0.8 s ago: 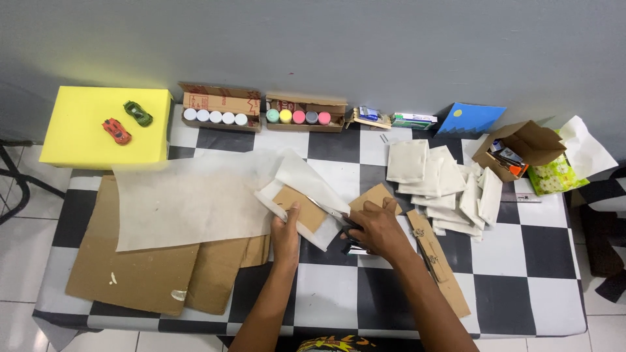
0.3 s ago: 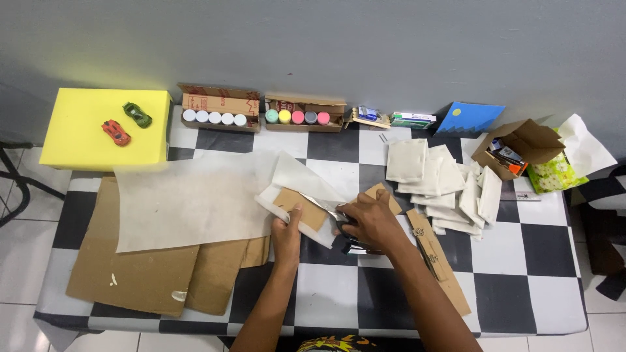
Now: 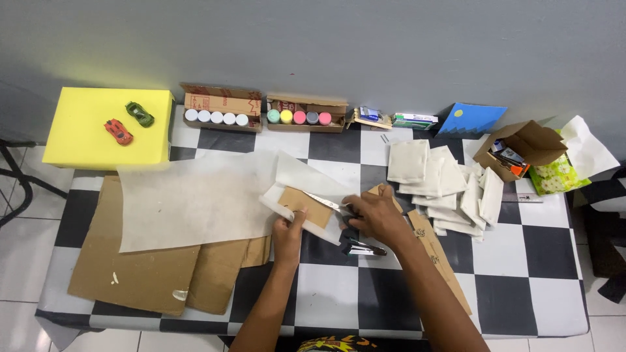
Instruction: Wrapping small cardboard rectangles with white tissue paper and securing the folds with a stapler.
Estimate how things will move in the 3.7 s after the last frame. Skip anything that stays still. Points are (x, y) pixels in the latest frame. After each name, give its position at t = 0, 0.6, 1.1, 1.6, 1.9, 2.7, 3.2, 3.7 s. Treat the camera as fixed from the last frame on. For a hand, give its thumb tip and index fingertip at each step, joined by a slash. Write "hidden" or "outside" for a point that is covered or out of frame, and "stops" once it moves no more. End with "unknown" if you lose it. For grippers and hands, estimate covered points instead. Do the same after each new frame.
black-handled scissors: (337, 207) (345, 207) (350, 200) (350, 199) (344, 198) (334, 197) (329, 197) (319, 198)
small cardboard rectangle: (306, 207) (313, 208) (319, 206) (317, 209) (319, 208) (315, 210) stops
left hand: (308, 208)/(303, 203) (313, 215)/(307, 205) (328, 225)/(311, 214) (329, 220)/(309, 209) (327, 219)/(308, 208) (323, 223)/(307, 210) stops
right hand: (353, 223)/(346, 204) (358, 220)/(351, 204) (360, 210)/(363, 199) (361, 210)/(365, 198) (354, 208)/(357, 196) (349, 205)/(348, 194) (343, 207)/(341, 196) (335, 207)/(331, 196)

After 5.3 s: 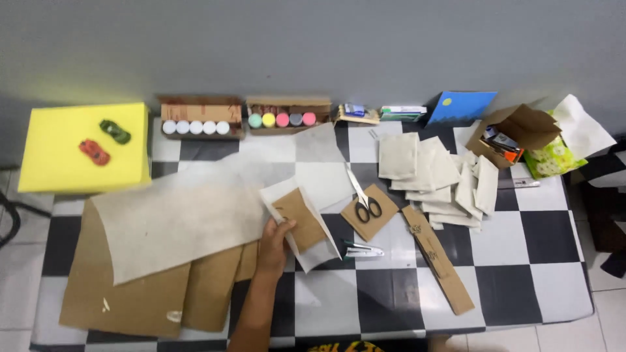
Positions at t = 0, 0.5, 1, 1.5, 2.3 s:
small cardboard rectangle: (300, 220) (336, 213) (333, 241) (331, 224) (323, 210)
small white tissue paper piece: (302, 224) (331, 206) (332, 236) (333, 218) (324, 206)
left hand: (295, 218)/(295, 204) (331, 219)/(321, 198) (325, 237)/(331, 225) (319, 221)/(314, 213) (313, 235)/(316, 234)

